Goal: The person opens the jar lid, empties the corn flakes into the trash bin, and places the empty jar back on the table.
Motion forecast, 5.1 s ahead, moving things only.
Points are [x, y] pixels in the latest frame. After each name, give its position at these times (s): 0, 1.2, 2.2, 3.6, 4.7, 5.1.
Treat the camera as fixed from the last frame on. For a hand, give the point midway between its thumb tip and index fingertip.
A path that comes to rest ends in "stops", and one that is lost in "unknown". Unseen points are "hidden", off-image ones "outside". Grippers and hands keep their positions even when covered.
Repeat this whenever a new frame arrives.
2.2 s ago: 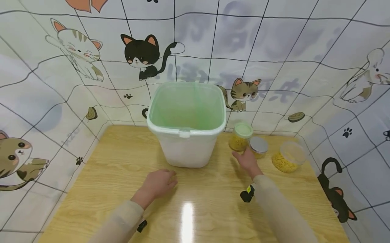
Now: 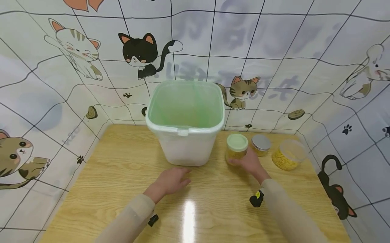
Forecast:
clear plastic jar: [236, 152] [214, 183] stops
light green jar lid: [237, 142] [209, 175] [208, 177] stops
left hand: [193, 176] [214, 175] [214, 177] [215, 174] [214, 178] [215, 177]
right hand: [236, 151] [213, 184] stops

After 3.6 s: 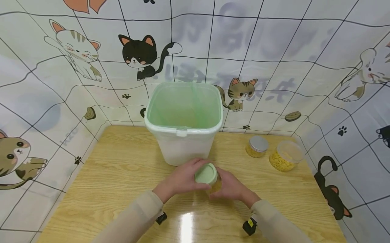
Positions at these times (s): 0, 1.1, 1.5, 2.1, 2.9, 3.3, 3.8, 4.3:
clear plastic jar: [211, 182] [212, 184] [211, 183] [212, 184] [213, 183] [216, 182] [219, 180] [220, 180]
light green jar lid: [206, 174] [205, 176] [205, 176] [205, 176] [203, 173] [197, 170] [191, 178] [187, 184]
left hand: [213, 174] [213, 178] [213, 177] [213, 177] [212, 174] [204, 170] [196, 178] [192, 184]
right hand: [210, 183] [210, 184] [209, 184] [211, 184] [213, 184] [218, 184] [221, 184] [222, 184]

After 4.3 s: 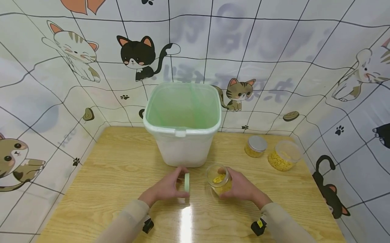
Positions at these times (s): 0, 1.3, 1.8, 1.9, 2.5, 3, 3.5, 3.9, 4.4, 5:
clear plastic jar: [219, 180] [220, 180] [221, 180] [221, 180] [223, 177] [226, 169] [234, 154] [240, 138] [241, 121] [240, 112]
left hand: [192, 184] [188, 183] [187, 182] [187, 182] [174, 172] [149, 148] [140, 116] [148, 107] [152, 108] [151, 109]
right hand: [221, 184] [223, 184] [223, 184] [223, 183] [225, 181] [228, 173] [236, 158] [243, 143] [245, 126] [245, 119]

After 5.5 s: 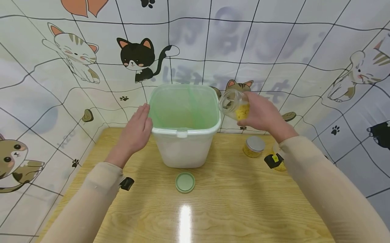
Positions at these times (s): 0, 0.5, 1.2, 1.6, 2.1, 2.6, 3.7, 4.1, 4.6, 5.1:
clear plastic jar: [235, 106] [230, 101] [225, 97] [222, 96] [219, 96] [217, 96] stops
right hand: [242, 111] [239, 105] [236, 97] [233, 92] [228, 94] [228, 88] stops

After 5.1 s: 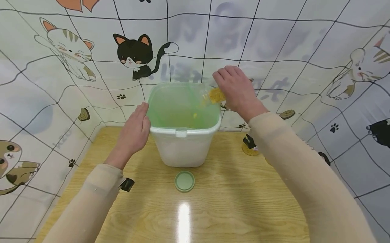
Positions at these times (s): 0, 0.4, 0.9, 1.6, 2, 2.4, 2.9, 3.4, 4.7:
clear plastic jar: [214, 93] [214, 93] [210, 94] [208, 95] [207, 96] stops
right hand: [226, 85] [224, 85] [221, 85] [221, 84] [218, 84] [218, 84] [216, 84] [214, 85] [212, 83]

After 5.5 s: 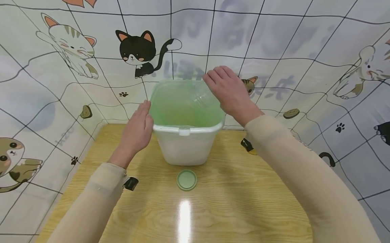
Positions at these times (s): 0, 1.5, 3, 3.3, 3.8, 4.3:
clear plastic jar: [207, 97] [246, 97] [236, 145] stops
right hand: [217, 84] [255, 103] [238, 147] stops

